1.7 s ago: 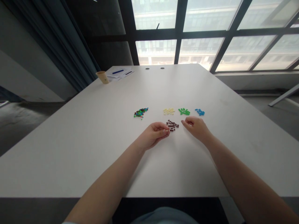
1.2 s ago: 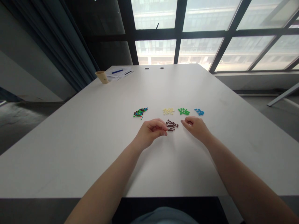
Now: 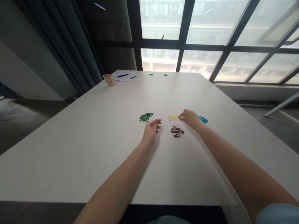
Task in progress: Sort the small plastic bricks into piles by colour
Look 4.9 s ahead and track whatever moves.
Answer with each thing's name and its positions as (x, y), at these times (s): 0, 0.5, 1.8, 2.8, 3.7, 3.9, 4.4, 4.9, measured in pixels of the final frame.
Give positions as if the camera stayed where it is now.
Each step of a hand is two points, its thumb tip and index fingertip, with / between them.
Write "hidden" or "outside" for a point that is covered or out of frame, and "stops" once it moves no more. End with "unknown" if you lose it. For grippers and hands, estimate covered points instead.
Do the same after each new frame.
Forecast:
small light green brick: hidden hidden (167, 123) (188, 135) (196, 118) (195, 118) hidden hidden
left hand: (159, 119)/(161, 120) (155, 117)/(158, 118) (166, 122)/(165, 123) (188, 137)/(183, 133) (181, 132)/(177, 130) (178, 131)/(175, 129) (172, 129)/(172, 128) (145, 123)/(146, 120)
right hand: (181, 118)/(179, 118) (182, 117)/(180, 117) (188, 134)/(197, 139) (192, 132)/(190, 133) (198, 117)/(196, 118) (196, 117)/(195, 117) (200, 115)/(198, 116) (184, 137)/(192, 141)

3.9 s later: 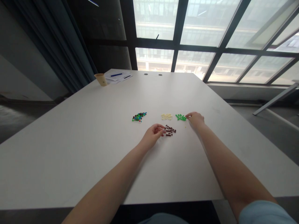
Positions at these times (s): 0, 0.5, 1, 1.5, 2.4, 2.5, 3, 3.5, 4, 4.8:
tiny translucent brick: hidden hidden hidden hidden (160, 125) (161, 125) (168, 129) (171, 133) (202, 126) (201, 128)
left hand: (167, 130)/(165, 129) (162, 129)/(161, 128) (135, 124)/(138, 121) (141, 122)/(142, 123) (157, 123)/(157, 126) (158, 124)/(158, 127) (164, 126)/(165, 129) (172, 133)/(172, 138) (162, 124)/(162, 128) (133, 117)/(134, 116)
right hand: (187, 117)/(186, 117) (190, 115)/(188, 115) (174, 136)/(181, 140) (175, 136)/(183, 139) (176, 135)/(184, 138) (176, 135)/(184, 139) (178, 129)/(177, 131) (172, 135)/(171, 137) (203, 126)/(203, 126) (184, 135)/(183, 137)

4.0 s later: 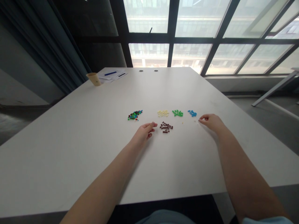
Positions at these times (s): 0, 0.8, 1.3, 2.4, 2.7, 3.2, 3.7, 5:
tiny translucent brick: hidden hidden hidden (166, 132) (166, 132) (167, 133) (187, 117) (195, 122)
left hand: (156, 122)/(157, 125) (127, 116)/(128, 115) (137, 121)/(136, 122) (166, 132)/(166, 133) (165, 132)/(165, 132) (166, 133)/(165, 134) (165, 130)/(164, 128) (136, 121)/(138, 120)
right hand: (200, 120)/(200, 121) (180, 131)/(179, 133) (176, 136)/(177, 138) (175, 134)/(178, 137) (174, 132)/(176, 134) (170, 134)/(168, 133) (189, 119)/(187, 119) (174, 133)/(183, 135)

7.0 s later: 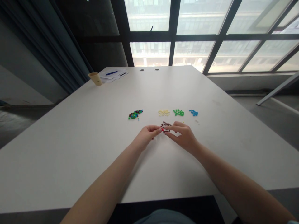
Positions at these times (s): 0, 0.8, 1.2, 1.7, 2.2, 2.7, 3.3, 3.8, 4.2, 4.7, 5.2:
round red brick: (162, 129) (194, 118) (169, 141) stops
tiny blue brick: (138, 120) (138, 120) (138, 120) (138, 120) (138, 120) (154, 122) (158, 126) (163, 129) (164, 131) (166, 130) (189, 131)
left hand: (164, 130)/(163, 131) (160, 125)/(162, 129) (148, 119)/(149, 120) (132, 115)/(133, 114) (139, 121)/(140, 121) (155, 121)/(155, 122) (160, 127)/(159, 126) (166, 130)/(165, 132) (166, 132)/(167, 134) (166, 132)/(168, 129) (149, 121)/(149, 118)
right hand: (167, 133)/(164, 129) (193, 119)/(192, 119) (172, 142)/(169, 143) (172, 133)/(176, 136) (174, 130)/(180, 135) (171, 134)/(178, 138) (172, 133)/(177, 137) (169, 132)/(165, 130) (168, 133)/(165, 132) (169, 129)/(164, 129) (191, 130)/(190, 131)

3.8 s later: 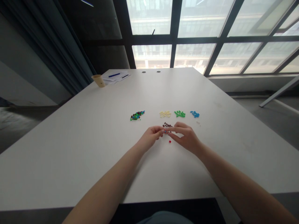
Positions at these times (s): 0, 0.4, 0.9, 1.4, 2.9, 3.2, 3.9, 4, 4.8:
tiny blue brick: (164, 130) (166, 132) (168, 131) (190, 132) (194, 138) stops
small green brick: hidden hidden hidden hidden hidden hidden (150, 120) (154, 122) (165, 138)
left hand: (167, 131)/(167, 133) (167, 133)/(168, 135) (167, 133)/(169, 131) (151, 122)/(150, 120) (137, 117)/(137, 115) (137, 118)/(138, 116) (150, 121)/(150, 120) (154, 123)/(153, 121) (163, 135)/(164, 134)
right hand: (170, 133)/(166, 131) (169, 134)/(166, 133) (170, 131)/(166, 130) (192, 131)/(191, 132) (194, 139)/(194, 138) (192, 134)/(195, 135) (199, 114)/(201, 117) (199, 114)/(201, 118) (186, 120)/(186, 122)

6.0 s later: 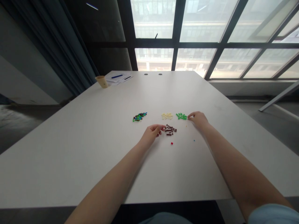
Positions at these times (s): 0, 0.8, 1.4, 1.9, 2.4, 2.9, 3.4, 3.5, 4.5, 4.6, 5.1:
tiny whitish brick: hidden hidden hidden (168, 131) (170, 134) (171, 133) (175, 130) (187, 121) (203, 128) hidden hidden
left hand: (162, 125)/(165, 127) (137, 120)/(140, 118) (142, 122)/(142, 122) (170, 132)/(168, 129) (171, 136)/(170, 134) (171, 135)/(171, 133) (171, 134)/(170, 126) (171, 133)/(169, 126) (140, 118)/(142, 116) (136, 119)/(139, 118) (141, 121)/(143, 121)
right hand: (189, 118)/(188, 117) (187, 120)/(188, 123) (183, 127)/(191, 133) (199, 117)/(204, 125) (193, 120)/(201, 127) (178, 134)/(174, 131) (179, 129)/(176, 129) (190, 123)/(187, 123) (204, 118)/(205, 119) (199, 118)/(203, 122) (184, 128)/(193, 131)

